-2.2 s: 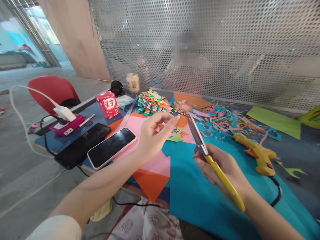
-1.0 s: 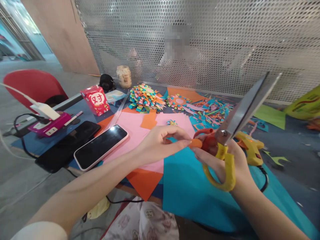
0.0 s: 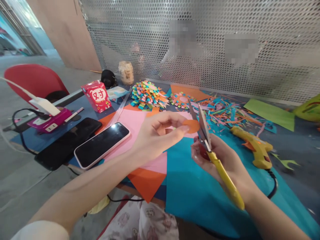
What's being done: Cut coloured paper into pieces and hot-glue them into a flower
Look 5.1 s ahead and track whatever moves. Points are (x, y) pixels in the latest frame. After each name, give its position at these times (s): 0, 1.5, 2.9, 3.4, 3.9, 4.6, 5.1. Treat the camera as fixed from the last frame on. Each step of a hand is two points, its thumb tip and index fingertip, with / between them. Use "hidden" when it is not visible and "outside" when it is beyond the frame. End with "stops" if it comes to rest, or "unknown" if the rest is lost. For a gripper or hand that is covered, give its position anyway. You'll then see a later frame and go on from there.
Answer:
scissors with yellow and red handles: (209, 150) (234, 144) (254, 150) (246, 147) (257, 140) (255, 140) (225, 151)
small orange paper piece: (191, 126) (201, 147) (200, 152) (197, 151) (199, 147) (201, 145) (197, 130)
left hand: (194, 127)/(185, 128) (201, 149)/(198, 148) (196, 155)/(203, 159) (196, 154)/(196, 155) (199, 149)/(195, 154) (200, 149)/(193, 149) (198, 132)/(187, 133)
right hand: (187, 157)/(197, 152) (192, 152)/(208, 141) (197, 151)/(220, 141) (194, 152)/(216, 142) (199, 146)/(218, 140) (201, 147)/(217, 141) (194, 156)/(208, 149)

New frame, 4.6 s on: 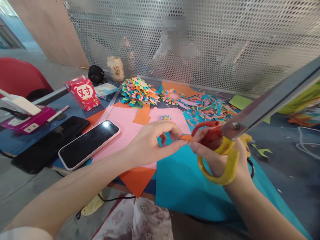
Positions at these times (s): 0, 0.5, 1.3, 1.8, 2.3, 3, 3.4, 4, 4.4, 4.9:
scissors with yellow and red handles: (232, 131) (207, 143) (197, 148) (198, 148) (199, 142) (236, 137) (233, 135) (208, 142) (194, 148) (192, 147)
small orange paper piece: (186, 138) (180, 124) (176, 118) (176, 118) (175, 118) (189, 143) (189, 140) (175, 119) (173, 116) (173, 116)
left hand: (185, 142)/(179, 143) (182, 126)/(172, 127) (177, 122)/(170, 128) (177, 122)/(170, 128) (176, 122)/(169, 125) (189, 146)/(183, 148) (188, 142)/(184, 143) (178, 119)/(171, 126) (175, 117)/(170, 122) (175, 116)/(169, 123)
right hand: (186, 141)/(201, 134) (180, 149)/(192, 142) (175, 158)/(183, 151) (180, 156)/(183, 151) (180, 151)/(184, 147) (185, 142)/(199, 136) (185, 142)/(201, 134) (181, 148)/(194, 143) (173, 157)/(182, 151) (171, 158)/(182, 153)

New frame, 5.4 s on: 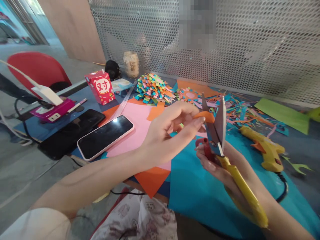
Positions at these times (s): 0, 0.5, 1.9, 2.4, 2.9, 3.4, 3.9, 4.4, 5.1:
left hand: (205, 120)/(200, 126) (206, 121)/(199, 126) (205, 123)/(200, 128) (209, 117)/(199, 125) (207, 112)/(196, 123) (200, 114)/(200, 126) (202, 122)/(192, 134) (200, 119)/(195, 131) (199, 112)/(194, 126)
right hand: (200, 163)/(209, 160) (201, 159)/(207, 159) (202, 162)/(204, 159) (202, 161)/(207, 161) (200, 166)/(199, 163) (199, 164)/(199, 163) (206, 164)/(204, 162) (206, 166)/(202, 163) (198, 166)/(201, 163)

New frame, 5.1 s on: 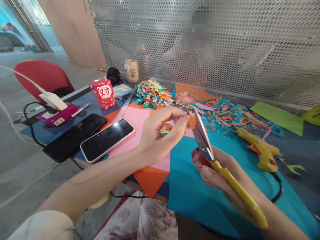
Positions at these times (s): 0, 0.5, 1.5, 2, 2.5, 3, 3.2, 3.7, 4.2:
left hand: (191, 116)/(188, 128) (191, 116)/(186, 128) (191, 118)/(186, 129) (190, 113)/(184, 124) (190, 119)/(185, 128) (190, 123)/(187, 132) (189, 120)/(187, 129) (187, 114)/(184, 123) (190, 117)/(187, 130)

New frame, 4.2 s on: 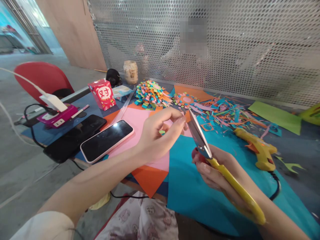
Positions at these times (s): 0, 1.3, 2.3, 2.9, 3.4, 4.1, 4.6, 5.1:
small orange paper piece: (187, 117) (190, 120) (190, 117) (190, 117) (194, 120) (188, 115) (188, 116) (195, 119)
left hand: (187, 117)/(185, 130) (192, 125)/(187, 137) (188, 114)/(184, 125) (185, 115)/(184, 125) (196, 126)/(190, 136) (186, 111)/(180, 121) (185, 111)/(181, 120) (195, 125)/(188, 133)
right hand: (191, 163)/(197, 165) (193, 158)/(197, 163) (196, 161)/(197, 163) (196, 159)/(196, 161) (196, 158)/(197, 163) (197, 160)/(197, 164) (196, 157)/(196, 162) (198, 156)/(197, 163)

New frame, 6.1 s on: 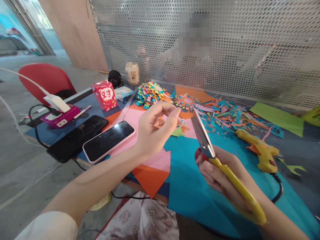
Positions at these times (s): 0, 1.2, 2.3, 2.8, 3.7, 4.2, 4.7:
scissors with yellow and red handles: (210, 155) (213, 144) (210, 156) stops
small orange paper piece: (186, 115) (194, 117) (206, 144) (211, 146) (211, 145) (210, 147) (213, 150)
left hand: (185, 107)/(177, 116) (190, 117)/(185, 125) (204, 151)/(214, 146) (207, 148)/(208, 144) (210, 150)/(207, 144) (214, 146)/(206, 139) (216, 152)/(208, 141)
right hand: (199, 160)/(199, 167) (193, 146)/(209, 152) (200, 149)/(210, 149) (210, 151)/(215, 153) (207, 146)/(212, 149) (208, 150)/(213, 154) (216, 151)/(217, 155)

